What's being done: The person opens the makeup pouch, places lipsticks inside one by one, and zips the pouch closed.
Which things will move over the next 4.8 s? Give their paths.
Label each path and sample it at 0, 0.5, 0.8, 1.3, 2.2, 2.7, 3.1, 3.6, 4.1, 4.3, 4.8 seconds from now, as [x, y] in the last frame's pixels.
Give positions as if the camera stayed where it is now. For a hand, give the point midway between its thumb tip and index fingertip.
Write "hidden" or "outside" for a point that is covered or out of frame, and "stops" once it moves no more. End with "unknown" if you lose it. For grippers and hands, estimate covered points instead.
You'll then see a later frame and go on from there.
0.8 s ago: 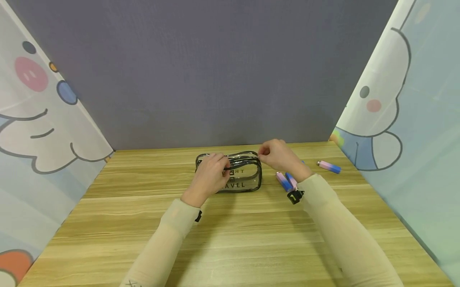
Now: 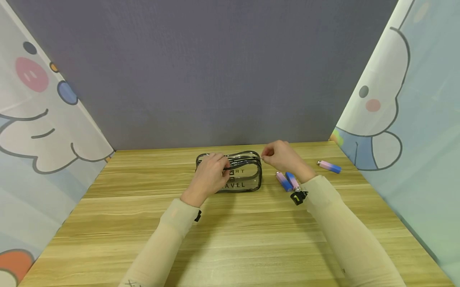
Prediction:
right hand: [264, 159] [264, 161] [265, 162] [266, 165] [267, 170] [266, 171] [266, 172] stops

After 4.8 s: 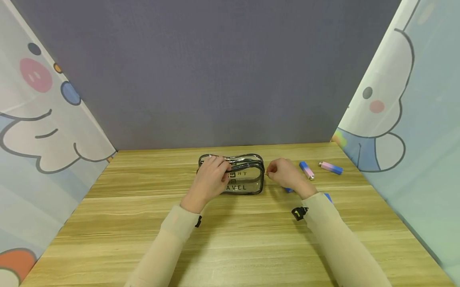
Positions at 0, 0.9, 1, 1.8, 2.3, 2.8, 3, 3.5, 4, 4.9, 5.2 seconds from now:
pink and blue lipstick: [288, 190] [288, 190] [288, 190] [281, 180] [278, 182] [279, 181] [281, 180] [279, 174] [277, 167] [269, 155] [264, 151]
right hand: [269, 176] [282, 174] [282, 175] [283, 185] [283, 189] [279, 185] [280, 185] [280, 179] [279, 171] [270, 159] [267, 158]

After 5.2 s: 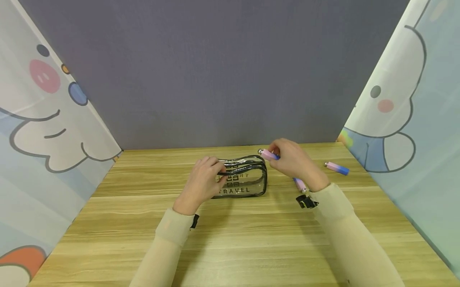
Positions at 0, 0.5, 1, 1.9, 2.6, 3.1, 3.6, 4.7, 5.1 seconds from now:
pink and blue lipstick: [269, 155] [262, 152] [253, 151] [240, 153] [236, 158] [233, 162] [231, 163] [225, 190] [225, 190]
right hand: [271, 158] [263, 156] [255, 154] [240, 156] [235, 160] [235, 165] [234, 166] [239, 165] [244, 166]

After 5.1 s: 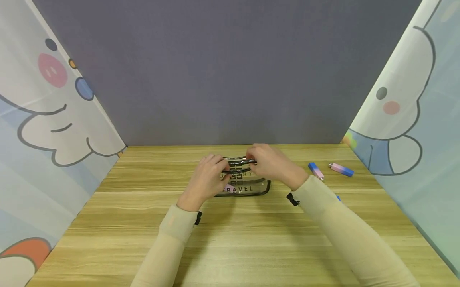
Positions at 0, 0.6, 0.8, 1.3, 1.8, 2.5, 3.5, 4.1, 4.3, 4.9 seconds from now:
pink and blue lipstick: [302, 181] [302, 181] [302, 181] [302, 181] [302, 181] [303, 184] [297, 177] [295, 177] [293, 177] [288, 173]
right hand: [249, 165] [262, 161] [268, 161] [284, 164] [294, 167] [300, 178] [300, 180] [297, 180] [296, 180] [289, 176]

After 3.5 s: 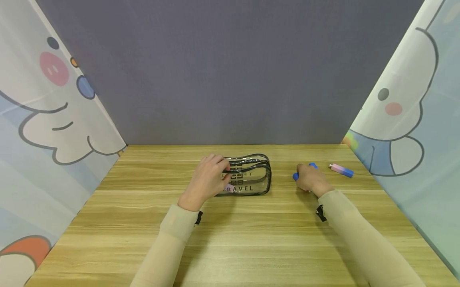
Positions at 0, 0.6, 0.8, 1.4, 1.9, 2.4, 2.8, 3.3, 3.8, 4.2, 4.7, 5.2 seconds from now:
pink and blue lipstick: [298, 177] [295, 177] [294, 177] [289, 173] [285, 169] [281, 164] [277, 160] [272, 155] [266, 151] [260, 149] [252, 149] [245, 152]
right hand: [301, 180] [297, 181] [297, 180] [290, 176] [287, 171] [282, 166] [279, 162] [273, 156] [267, 152] [261, 151] [253, 151] [245, 155]

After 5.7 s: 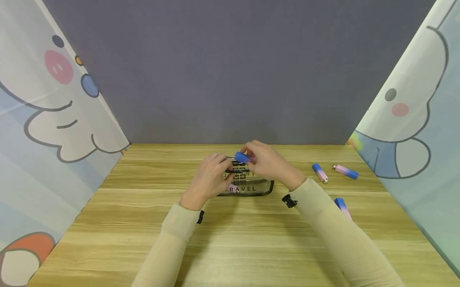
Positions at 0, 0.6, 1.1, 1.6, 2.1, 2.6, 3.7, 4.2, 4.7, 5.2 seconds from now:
pink and blue lipstick: [245, 159] [244, 161] [243, 161] [249, 188] stops
right hand: [244, 161] [243, 162] [243, 164] [244, 163] [246, 163] [251, 162] [280, 164] [296, 170] [313, 177] [326, 184]

